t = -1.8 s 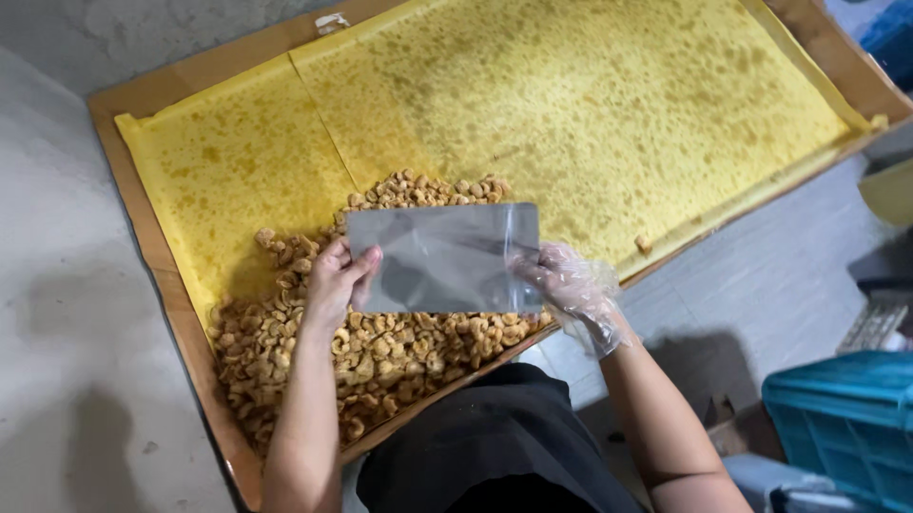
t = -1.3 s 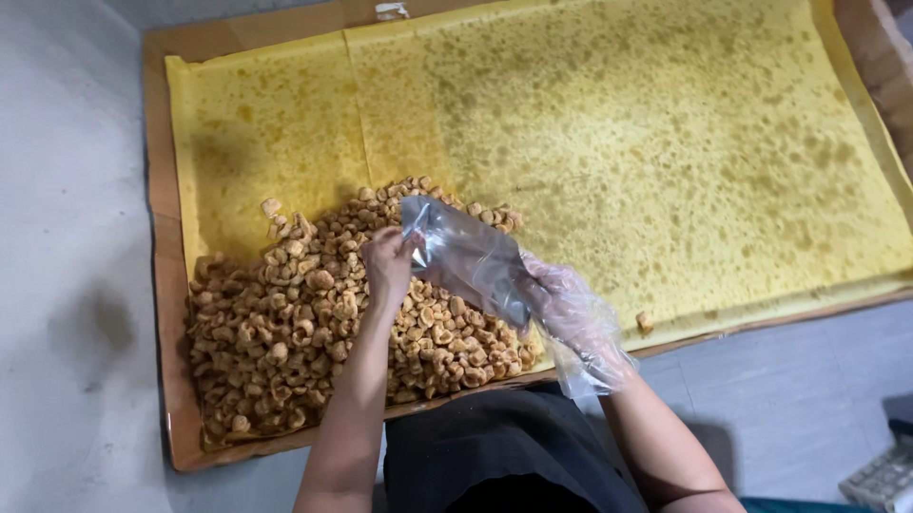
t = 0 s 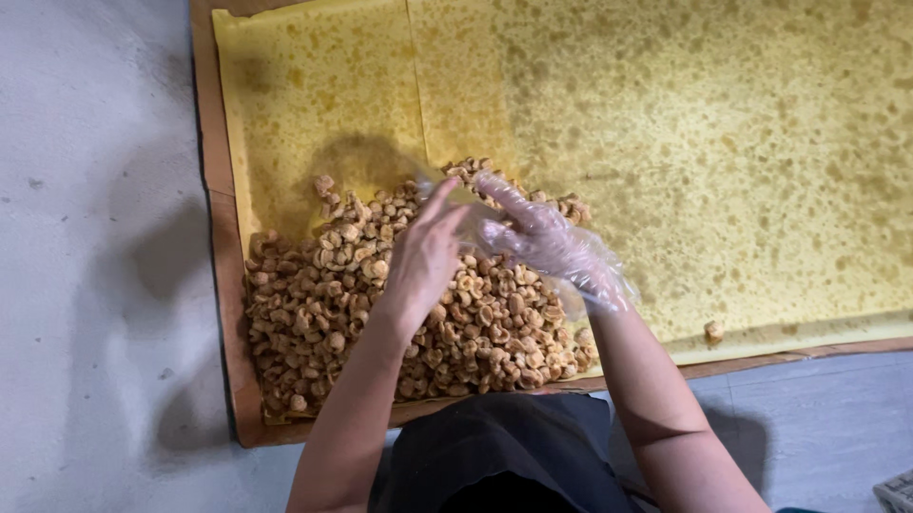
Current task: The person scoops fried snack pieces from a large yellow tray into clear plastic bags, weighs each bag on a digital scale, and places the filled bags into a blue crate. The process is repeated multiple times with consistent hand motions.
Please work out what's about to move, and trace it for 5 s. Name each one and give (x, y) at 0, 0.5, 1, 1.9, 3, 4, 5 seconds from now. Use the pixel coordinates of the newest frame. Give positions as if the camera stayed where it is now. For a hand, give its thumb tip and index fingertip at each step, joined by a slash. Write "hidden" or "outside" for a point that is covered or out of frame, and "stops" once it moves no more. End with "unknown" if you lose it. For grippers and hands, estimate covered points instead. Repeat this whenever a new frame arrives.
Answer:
clear plastic zip pouch: (459, 217) (370, 248) (359, 257) (484, 258) (451, 252) (399, 276) (516, 253)
handful of fried snack pieces: hidden hidden (457, 257) (535, 233) hidden hidden hidden
handful of fried snack pieces: hidden hidden hidden hidden hidden (475, 278) (559, 233)
left hand: (437, 237)/(459, 206) (353, 265)/(353, 217) (343, 280)/(344, 230) (488, 278)/(475, 224) (448, 272)/(433, 227) (396, 296)/(380, 246) (522, 283)/(496, 229)
right hand: (492, 233)/(486, 185) (426, 292)/(420, 246) (446, 280)/(445, 244) (551, 212)/(534, 203) (536, 219)/(561, 213) (462, 290)/(469, 252) (538, 245)/(552, 214)

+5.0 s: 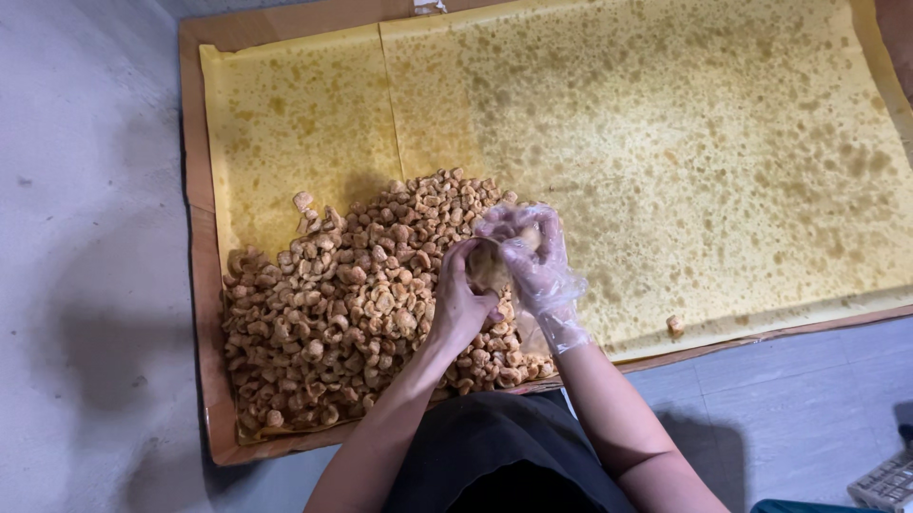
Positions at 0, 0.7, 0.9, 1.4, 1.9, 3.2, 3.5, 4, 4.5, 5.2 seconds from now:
clear plastic zip pouch: (488, 266) (433, 299) (422, 304) (409, 294) (427, 266) (483, 284) (470, 283) (454, 303) (480, 290) (487, 294)
left hand: (495, 295)/(468, 245) (421, 326)/(427, 265) (401, 324)/(406, 275) (397, 316)/(398, 266) (424, 292)/(418, 239) (475, 299)/(479, 252) (456, 296)/(465, 255) (447, 335)/(464, 275) (478, 309)/(482, 266) (466, 307)/(480, 267)
right hand: (506, 248)/(517, 220) (508, 227)/(520, 218) (480, 239)/(509, 211) (455, 296)/(460, 274) (489, 247)/(485, 234) (586, 261)/(574, 259) (558, 314)/(589, 310) (525, 306)/(529, 288) (524, 268)/(506, 253) (610, 283)/(611, 277)

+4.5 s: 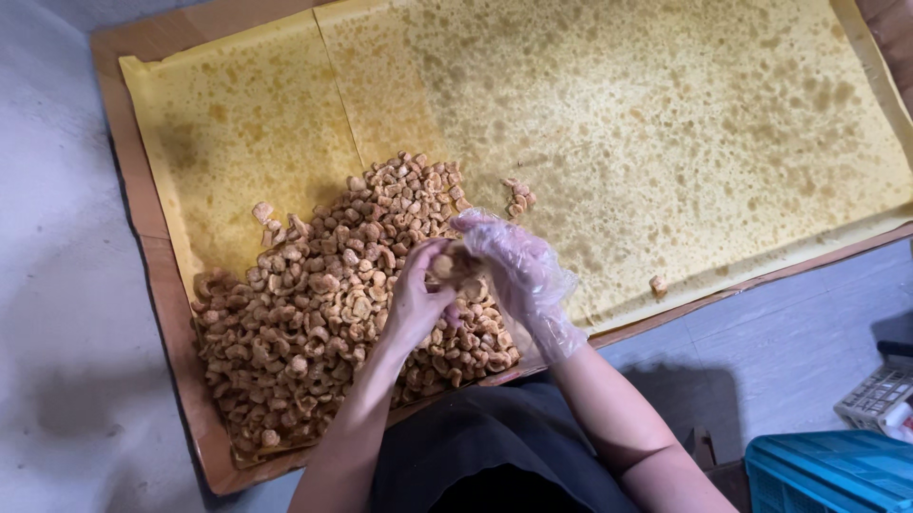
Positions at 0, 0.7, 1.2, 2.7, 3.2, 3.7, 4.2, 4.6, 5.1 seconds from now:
clear plastic zip pouch: (454, 266) (460, 269) (464, 268) (465, 266) (532, 330) outside outside outside outside
left hand: (454, 286)/(452, 241) (441, 286)/(449, 243) (458, 288)/(445, 246) (452, 281)/(455, 244) (504, 337)/(535, 309) outside outside outside outside
right hand: (491, 237)/(471, 224) (583, 239)/(583, 232) (510, 176)/(507, 172) (580, 203)/(555, 189) (621, 370)/(622, 357) outside outside outside outside

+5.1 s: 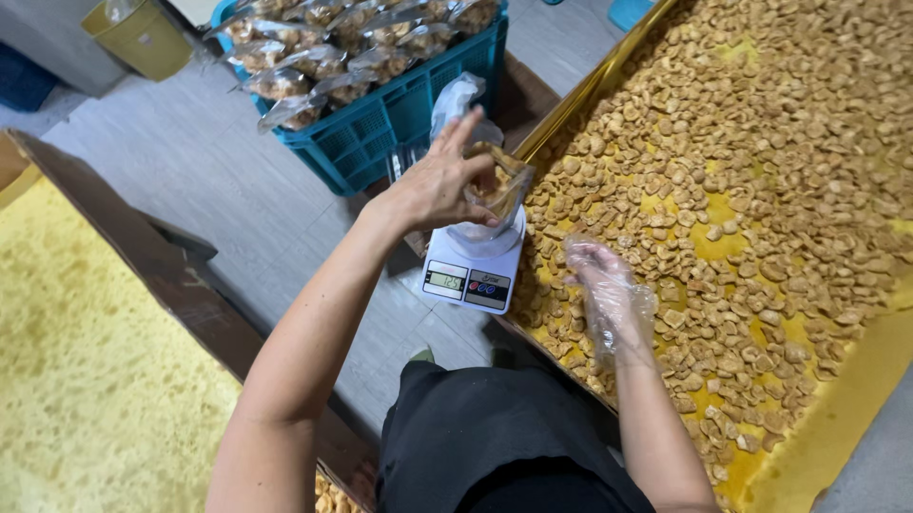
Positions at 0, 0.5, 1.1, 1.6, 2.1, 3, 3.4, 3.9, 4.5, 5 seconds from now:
clear plastic zip pouch: (494, 192) (498, 164) (497, 169) (489, 299) (472, 312) (473, 314) (475, 317) (494, 308) (491, 312) (494, 317)
left hand: (490, 226)/(481, 186) (480, 113)/(470, 116) (501, 164)/(486, 138) (480, 241)/(467, 238) (459, 229)/(507, 203) (486, 247)/(478, 247) (468, 256)/(467, 246) (476, 267)/(467, 243) (483, 242)/(475, 207) (494, 251)/(472, 243)
right hand: (567, 256)/(565, 241) (543, 233)/(524, 220) (534, 232)/(508, 210) (530, 242)/(504, 231) (516, 239)/(495, 239) (513, 245)/(492, 238) (517, 246)/(497, 241) (516, 249)/(494, 221) (514, 230)/(498, 222) (527, 237)/(515, 237)

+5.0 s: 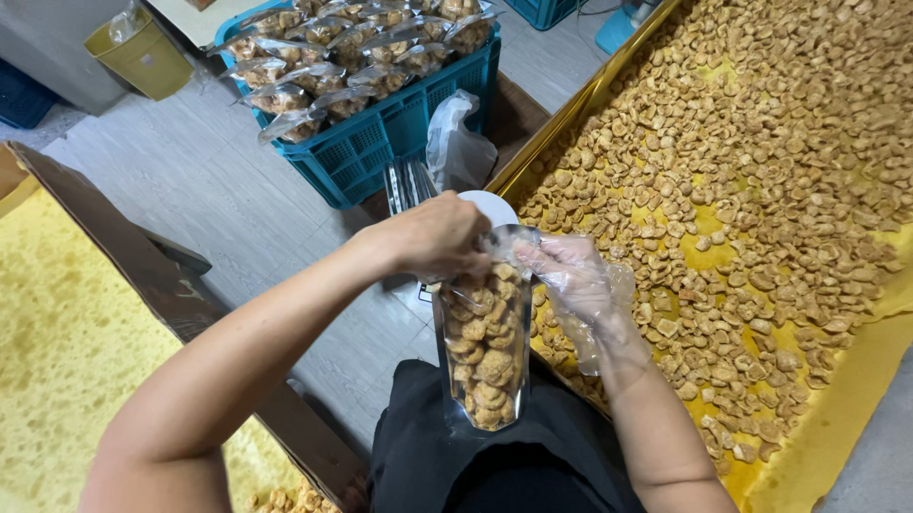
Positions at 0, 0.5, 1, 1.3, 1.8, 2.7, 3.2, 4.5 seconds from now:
clear plastic zip pouch: (485, 331) (478, 332) (450, 309) (288, 26) outside (297, 38) (297, 38) hidden
clear plastic zip pouch: hidden hidden hidden hidden hidden hidden (379, 231) outside
left hand: (485, 265)/(464, 258) (436, 262)/(409, 258) (410, 245)/(426, 249) (204, 28)/outside outside (394, 235)/(382, 242) (378, 230)/(378, 236) outside
right hand: (517, 252)/(506, 252) (502, 256)/(494, 250) (502, 230)/(491, 227) (486, 210)/(476, 208) (464, 250)/(459, 251) (449, 229)/(448, 229) (433, 224)/(432, 225) outside

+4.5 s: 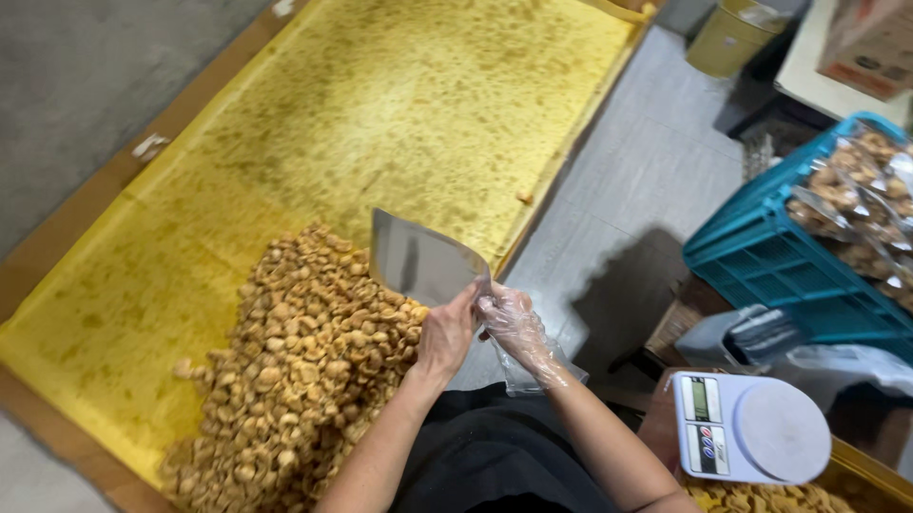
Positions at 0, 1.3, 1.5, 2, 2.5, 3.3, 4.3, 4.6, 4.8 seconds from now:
clear plastic zip pouch: (427, 261) (372, 355) (374, 349) (380, 329) (399, 297) (261, 329) (274, 377) (281, 355) (316, 325)
handful of fried snack pieces: hidden hidden hidden hidden hidden hidden (358, 310) (365, 306) (333, 254)
left hand: (467, 307)/(474, 284) (310, 356)/(315, 354) (320, 343)/(326, 341) (319, 339)/(327, 333) (317, 322)/(331, 322) (252, 352)/(228, 316) (271, 401)/(246, 374) (284, 373)/(256, 346) (328, 340)/(294, 313)
right hand: (479, 289)/(474, 292) (415, 351)/(407, 349) (417, 349)/(411, 349) (431, 329)/(419, 327) (442, 270)/(439, 273) (382, 362)/(344, 317) (373, 329)/(335, 314) (384, 273)/(365, 285) (335, 261)/(322, 250)

